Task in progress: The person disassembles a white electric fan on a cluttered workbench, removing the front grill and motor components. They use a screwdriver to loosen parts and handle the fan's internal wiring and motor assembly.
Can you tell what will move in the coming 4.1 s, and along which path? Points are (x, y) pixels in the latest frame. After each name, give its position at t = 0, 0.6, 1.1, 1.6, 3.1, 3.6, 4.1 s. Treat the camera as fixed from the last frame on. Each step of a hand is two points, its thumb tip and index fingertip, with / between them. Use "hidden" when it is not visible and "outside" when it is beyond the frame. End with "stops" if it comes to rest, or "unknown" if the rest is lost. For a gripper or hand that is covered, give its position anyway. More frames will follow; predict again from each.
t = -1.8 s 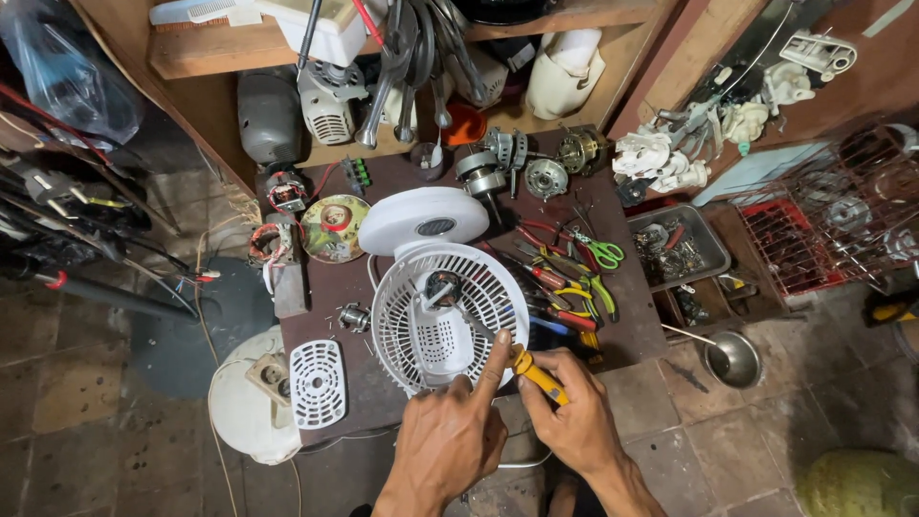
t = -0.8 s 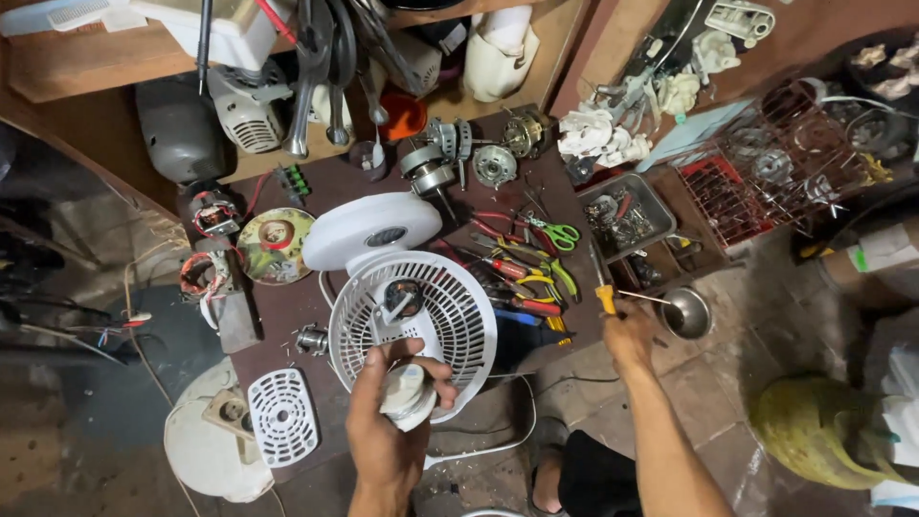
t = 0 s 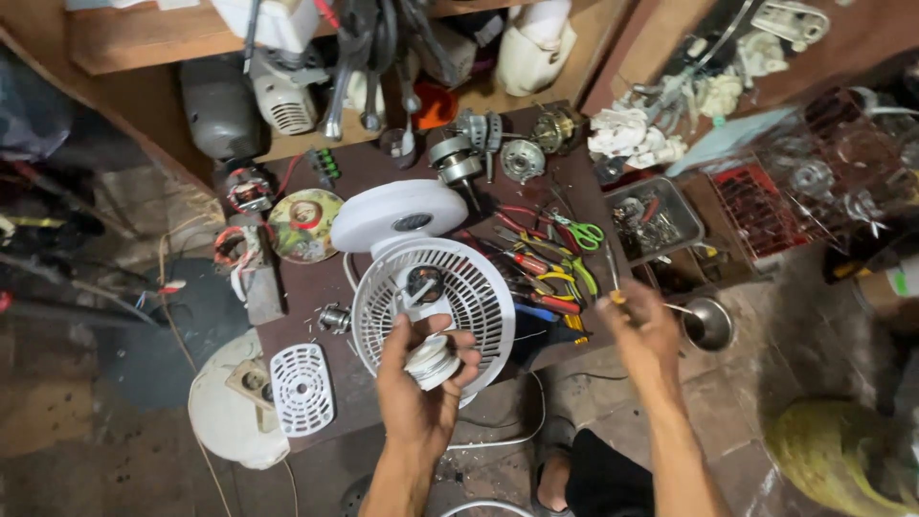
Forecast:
white solder wire spool: (432, 362) (459, 371) (458, 349) (444, 356) (269, 388) hidden hidden
left hand: (403, 316)/(449, 319) (408, 325)/(457, 346) (465, 362)/(445, 305) (486, 365)/(437, 318) (299, 376)/(256, 362) (343, 342)/(312, 321) (339, 319)/(332, 310)
right hand: (607, 315)/(625, 297) (488, 370)/(487, 355) (486, 356)/(490, 338) (524, 340)/(555, 316) (540, 314)/(551, 309) (530, 322)/(540, 316) (530, 319)/(539, 312)

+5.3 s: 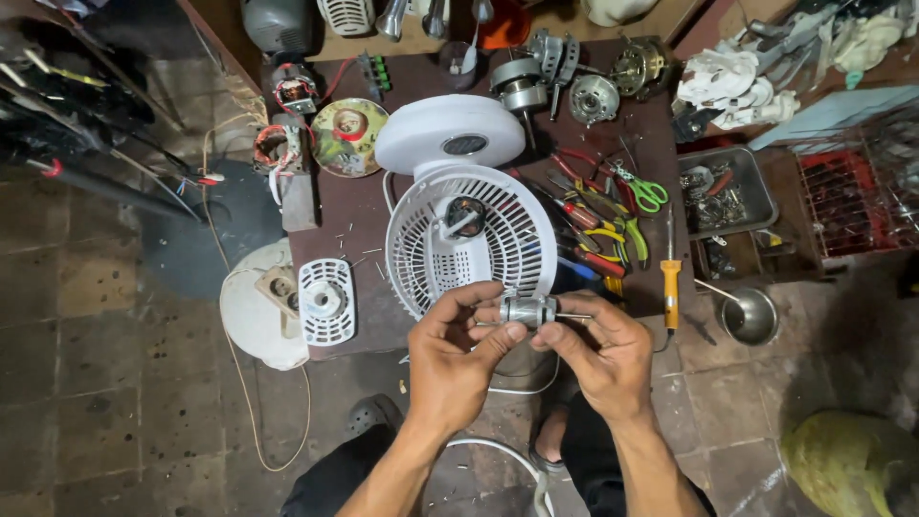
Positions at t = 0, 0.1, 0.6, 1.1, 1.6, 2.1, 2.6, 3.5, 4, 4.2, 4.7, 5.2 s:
small metal rotor with shaft and brackets: (527, 312) (529, 312) (542, 317) (543, 319) (547, 323) (547, 325) (547, 325) (538, 314) (537, 314) (534, 314) (546, 327) (549, 340)
left hand: (521, 329)/(500, 289) (522, 328)/(502, 289) (534, 337)/(520, 290) (535, 341)/(523, 299) (534, 345)/(529, 308) (536, 344)/(533, 306) (540, 351)/(529, 314) (533, 340)/(522, 311) (533, 341)/(522, 309) (530, 338)/(513, 308) (550, 352)/(527, 317) (559, 366)/(546, 314)
right hand: (547, 330)/(555, 305) (550, 330)/(557, 306) (571, 326)/(574, 306) (586, 317)/(581, 299) (600, 329)/(582, 306) (582, 325)/(583, 307) (587, 317)/(592, 297) (556, 344)/(561, 305) (608, 344)/(639, 339) (586, 351)/(622, 350) (578, 326)/(591, 276) (575, 332)/(574, 284)

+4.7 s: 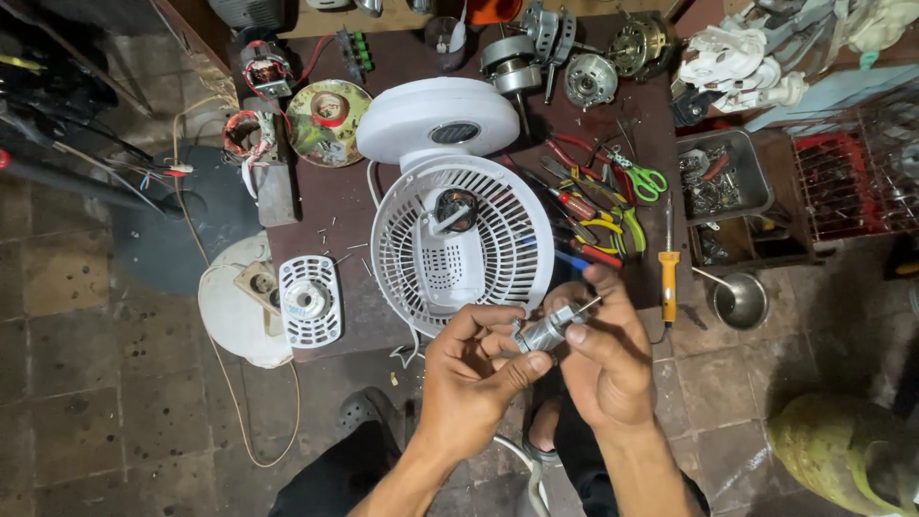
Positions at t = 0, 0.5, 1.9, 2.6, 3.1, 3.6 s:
small metal rotor with shaft and brackets: (543, 333) (546, 348) (545, 352) (543, 356) (540, 355) (535, 357)
left hand: (548, 360)/(522, 322) (557, 377)/(544, 321) (551, 393)/(542, 335) (555, 398)/(538, 342) (556, 399)/(535, 342) (554, 396)/(533, 348)
right hand: (577, 333)/(590, 277) (574, 339)/(572, 286) (579, 355)/(562, 339) (575, 354)/(561, 343) (569, 355)/(560, 347) (564, 359)/(552, 346)

